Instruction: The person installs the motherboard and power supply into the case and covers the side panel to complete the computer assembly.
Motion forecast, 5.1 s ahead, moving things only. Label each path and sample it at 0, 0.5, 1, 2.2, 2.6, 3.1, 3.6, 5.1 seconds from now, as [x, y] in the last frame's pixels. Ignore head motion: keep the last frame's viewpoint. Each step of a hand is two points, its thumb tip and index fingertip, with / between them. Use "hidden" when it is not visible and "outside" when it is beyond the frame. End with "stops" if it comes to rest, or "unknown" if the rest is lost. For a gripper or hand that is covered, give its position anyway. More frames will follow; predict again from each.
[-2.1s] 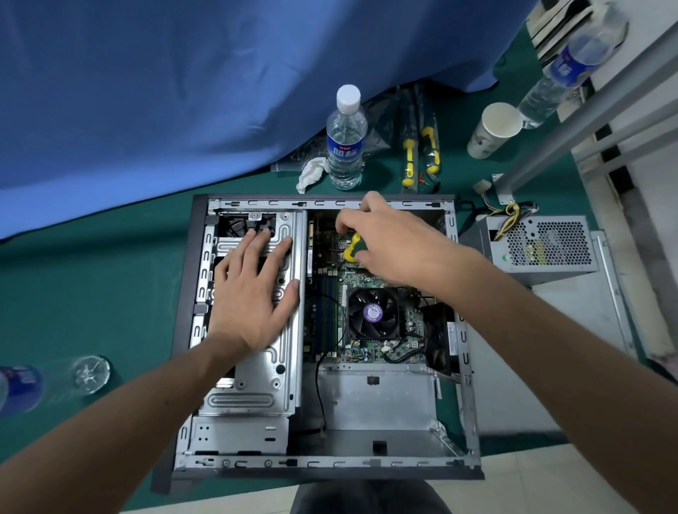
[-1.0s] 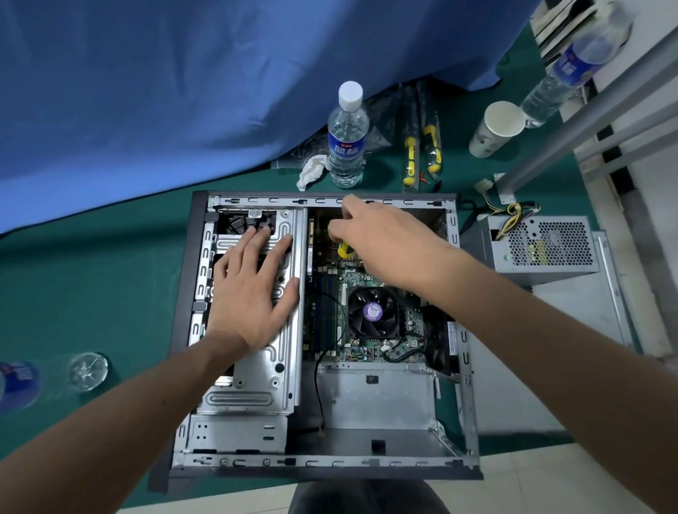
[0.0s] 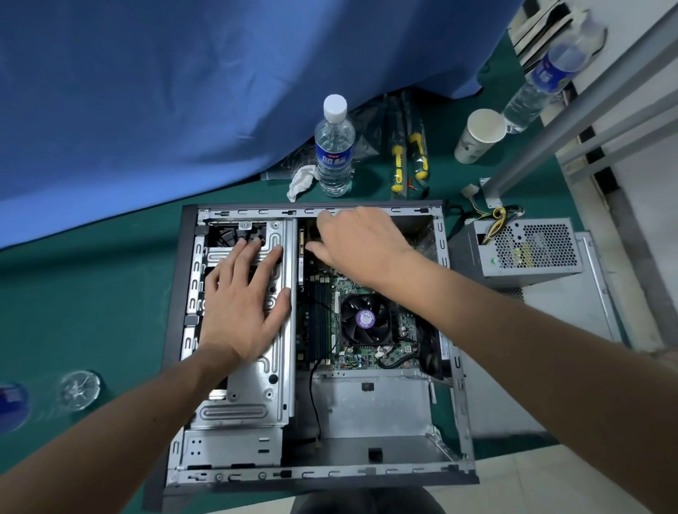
green and yellow screwdriver: [331, 250] [329, 248] [437, 289] [451, 340] [450, 340] [478, 358] [484, 306] [422, 321]
left hand: [283, 287]/[275, 246] [284, 286]/[276, 246] [287, 288]/[276, 247] [314, 341]/[281, 287] [316, 341]/[281, 287] [315, 341]/[281, 288] [317, 338]/[283, 288] [315, 295]/[319, 285]
right hand: [308, 238]/[330, 225] [316, 252]/[335, 234] [469, 300]/[468, 298] [446, 352]/[445, 361] [444, 351]/[443, 360] [461, 365]/[462, 375] [449, 321]/[452, 326] [406, 327]/[455, 341]

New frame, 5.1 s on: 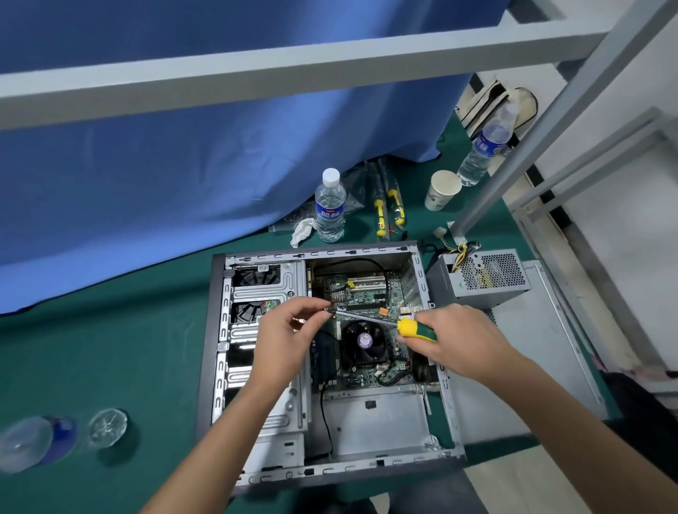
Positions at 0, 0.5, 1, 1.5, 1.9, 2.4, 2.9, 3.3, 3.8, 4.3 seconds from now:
green and yellow screwdriver: [408, 327] [411, 329] [403, 277] [394, 262] [371, 267] [353, 267] [346, 268] [347, 266] [339, 265] [328, 268]
left hand: [326, 314]/[329, 305] [332, 320]/[336, 312] [336, 305]/[339, 302] [338, 291]/[345, 286] [329, 293]/[338, 288] [329, 284]/[326, 286] [332, 288]/[333, 294] [333, 289]/[330, 289] [315, 324]/[331, 312] [285, 319]/[278, 290]
right hand: [397, 333]/[433, 340] [403, 344]/[436, 331] [421, 269]/[425, 256] [403, 263]/[401, 248] [378, 271]/[378, 257] [356, 276]/[355, 261] [352, 278]/[347, 262] [365, 277]/[351, 261] [360, 267]/[349, 258] [339, 270]/[329, 256]

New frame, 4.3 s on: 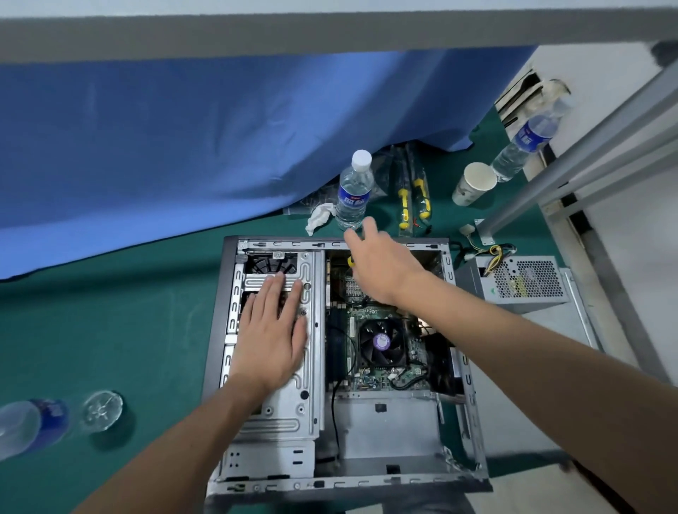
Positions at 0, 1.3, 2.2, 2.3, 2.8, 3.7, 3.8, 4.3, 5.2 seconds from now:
green and yellow screwdriver: [351, 262] hidden [354, 240] [355, 245] [357, 266] [364, 267] [363, 267] [362, 266] [348, 253]
right hand: [362, 265]/[353, 249] [343, 247]/[356, 236] [358, 252]/[354, 243] [345, 246]/[355, 239] [351, 251]/[365, 240] [360, 254]/[377, 249] [364, 261]/[370, 252] [369, 266]/[365, 255] [345, 257]/[350, 240]

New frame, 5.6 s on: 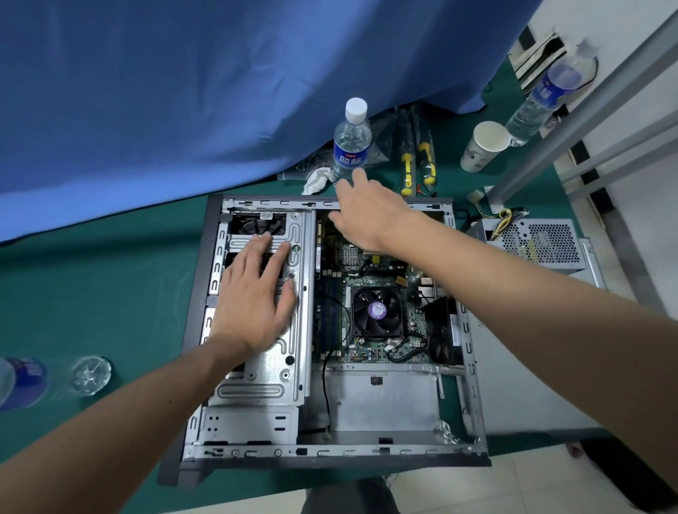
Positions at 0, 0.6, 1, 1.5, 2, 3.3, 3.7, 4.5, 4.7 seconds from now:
green and yellow screwdriver: [343, 217] [348, 225] [349, 226] [351, 228] [356, 224] [346, 224] [340, 223] [354, 221] [346, 227]
right hand: [338, 212]/[343, 202] [358, 218]/[347, 211] [349, 215]/[348, 198] [345, 211]/[357, 196] [359, 212]/[362, 202] [357, 221]/[348, 204] [346, 220]/[335, 197] [359, 221]/[359, 207] [344, 211]/[364, 208]

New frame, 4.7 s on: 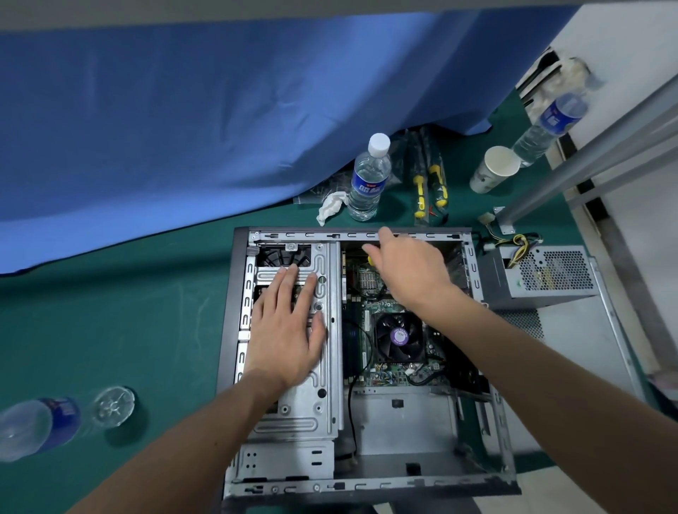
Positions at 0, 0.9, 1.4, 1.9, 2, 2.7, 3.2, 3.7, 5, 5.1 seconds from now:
green and yellow screwdriver: [372, 260] [374, 260] [378, 258] [382, 256] [382, 258] [446, 336] [566, 391] [490, 375] [525, 380] [534, 385]
left hand: [317, 312]/[308, 275] [317, 312]/[308, 276] [317, 311]/[307, 276] [316, 313]/[307, 277] [317, 312]/[307, 277] [320, 313]/[310, 278] [351, 347]/[325, 306] [339, 359]/[323, 306] [344, 358]/[324, 307] [345, 357]/[324, 306]
right hand: [370, 245]/[388, 240] [374, 249]/[389, 242] [364, 247]/[385, 249] [370, 246]/[393, 248] [373, 244]/[397, 250] [467, 370]/[458, 350] [533, 388]/[545, 416] [471, 381]/[474, 387] [498, 389]/[502, 391] [504, 393]/[510, 394]

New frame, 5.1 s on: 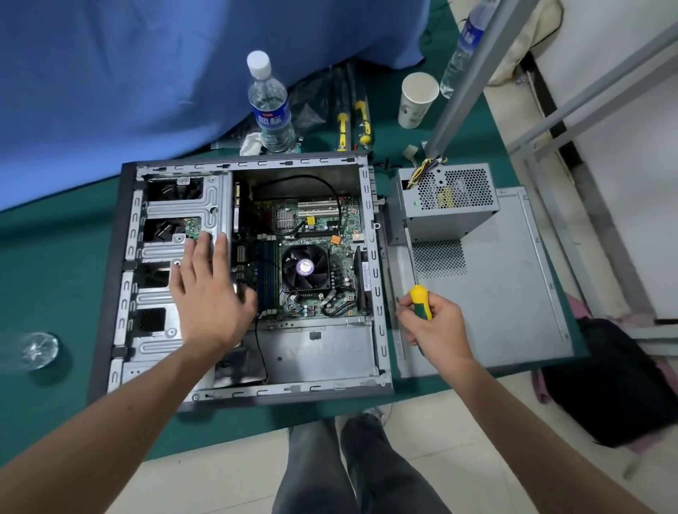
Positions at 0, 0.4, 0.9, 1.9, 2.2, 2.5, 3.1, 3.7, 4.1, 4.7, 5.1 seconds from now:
green and yellow screwdriver: [420, 297] [411, 293] [320, 305] [315, 331] [283, 315] [182, 320] [172, 270] [174, 279] stops
left hand: [246, 286]/[215, 235] [248, 282]/[218, 237] [285, 326]/[295, 316] [210, 295]/[206, 286] [215, 319]/[232, 306] [188, 307]/[213, 302] [200, 289]/[197, 288] [253, 284]/[258, 280] [258, 284]/[254, 281] [262, 285]/[259, 285] [271, 284]/[274, 283]
right hand: [400, 310]/[400, 309] [377, 315]/[384, 310] [291, 330]/[296, 328] [310, 344]/[323, 343] [271, 337]/[269, 324] [184, 342]/[193, 309] [344, 323]/[339, 304] [404, 313]/[400, 305] [391, 323]/[386, 326] [403, 302]/[404, 305] [381, 254]/[367, 227]

